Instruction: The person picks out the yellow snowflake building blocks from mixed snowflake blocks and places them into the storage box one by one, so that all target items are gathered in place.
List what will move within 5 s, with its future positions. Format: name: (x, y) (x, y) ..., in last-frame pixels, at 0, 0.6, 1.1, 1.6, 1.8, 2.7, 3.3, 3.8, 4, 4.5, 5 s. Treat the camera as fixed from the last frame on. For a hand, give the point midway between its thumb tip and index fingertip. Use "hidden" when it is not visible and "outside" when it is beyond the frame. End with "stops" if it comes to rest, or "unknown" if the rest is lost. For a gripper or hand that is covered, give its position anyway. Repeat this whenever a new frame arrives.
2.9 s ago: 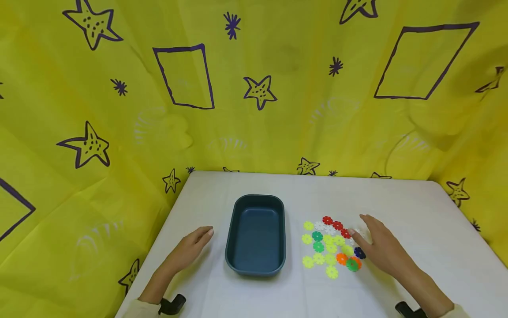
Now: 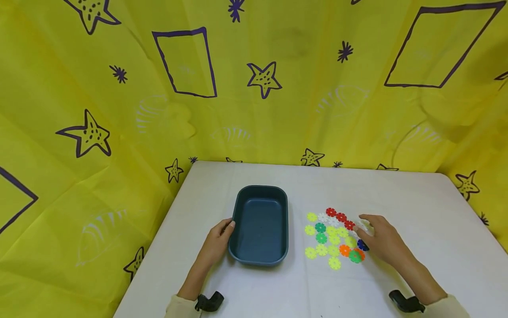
right hand: (362, 225) (358, 231) (352, 233) (349, 234) (349, 234) (346, 234) (343, 234) (343, 233) (343, 233) (346, 235) (348, 233)

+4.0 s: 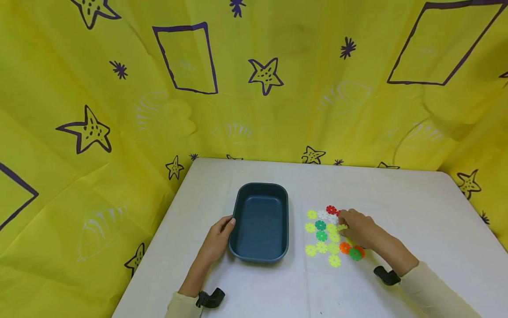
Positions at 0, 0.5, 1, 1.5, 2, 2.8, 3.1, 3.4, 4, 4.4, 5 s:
yellow snowflake block: (342, 227) (342, 229) (342, 229) (334, 215) (293, 210) (252, 226) (245, 233) (244, 239) (243, 244) stops
right hand: (344, 231) (346, 233) (348, 232) (340, 217) (298, 211) (255, 227) (249, 234) (247, 240) stops

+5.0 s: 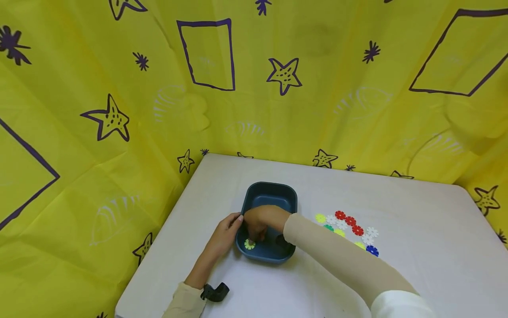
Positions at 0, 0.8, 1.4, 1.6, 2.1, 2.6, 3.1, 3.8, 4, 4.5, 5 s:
yellow snowflake block: (360, 246) (360, 246) (360, 246) (360, 246) (360, 246) (360, 246) (359, 245) (357, 241) (355, 237) (352, 239) (351, 237)
right hand: (256, 242) (296, 198) (338, 224) (356, 237) (364, 250) (362, 249) (360, 249) (357, 246) (357, 242) (355, 240) (353, 239)

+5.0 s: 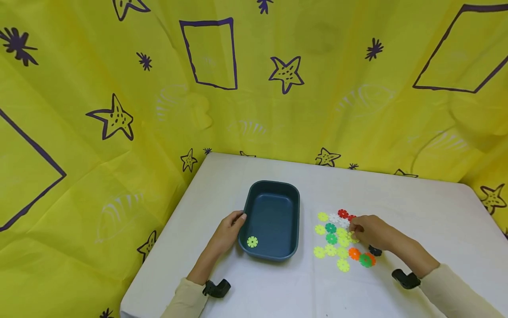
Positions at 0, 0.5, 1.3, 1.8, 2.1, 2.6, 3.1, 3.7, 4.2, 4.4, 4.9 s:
yellow snowflake block: (353, 236) (350, 232) (299, 204) (267, 209) (260, 218) (256, 224) (254, 228) stops
right hand: (356, 237) (355, 233) (304, 205) (271, 208) (264, 217) (260, 223) (261, 226) (260, 226) (259, 222) (265, 210) (309, 191)

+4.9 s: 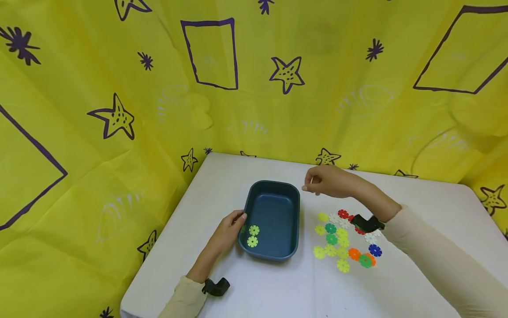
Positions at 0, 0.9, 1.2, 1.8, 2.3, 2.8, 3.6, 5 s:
yellow snowflake block: hidden (342, 232) (342, 232) (342, 232) (342, 232) (343, 231) (346, 230) (309, 202)
right hand: (309, 191) (347, 236) (346, 236) (346, 236) (345, 236) (348, 235) (352, 232) (314, 202)

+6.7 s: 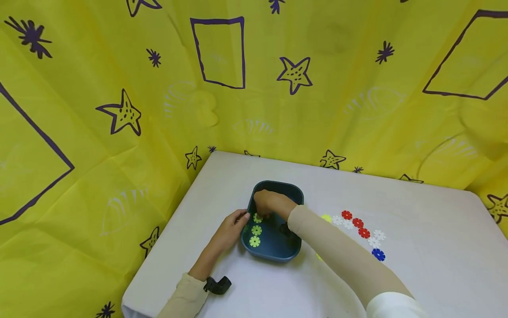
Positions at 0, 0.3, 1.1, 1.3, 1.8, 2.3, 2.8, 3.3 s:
right hand: (264, 218) (264, 219) (264, 219) (264, 215) (293, 192) (337, 216) (337, 221) (331, 220)

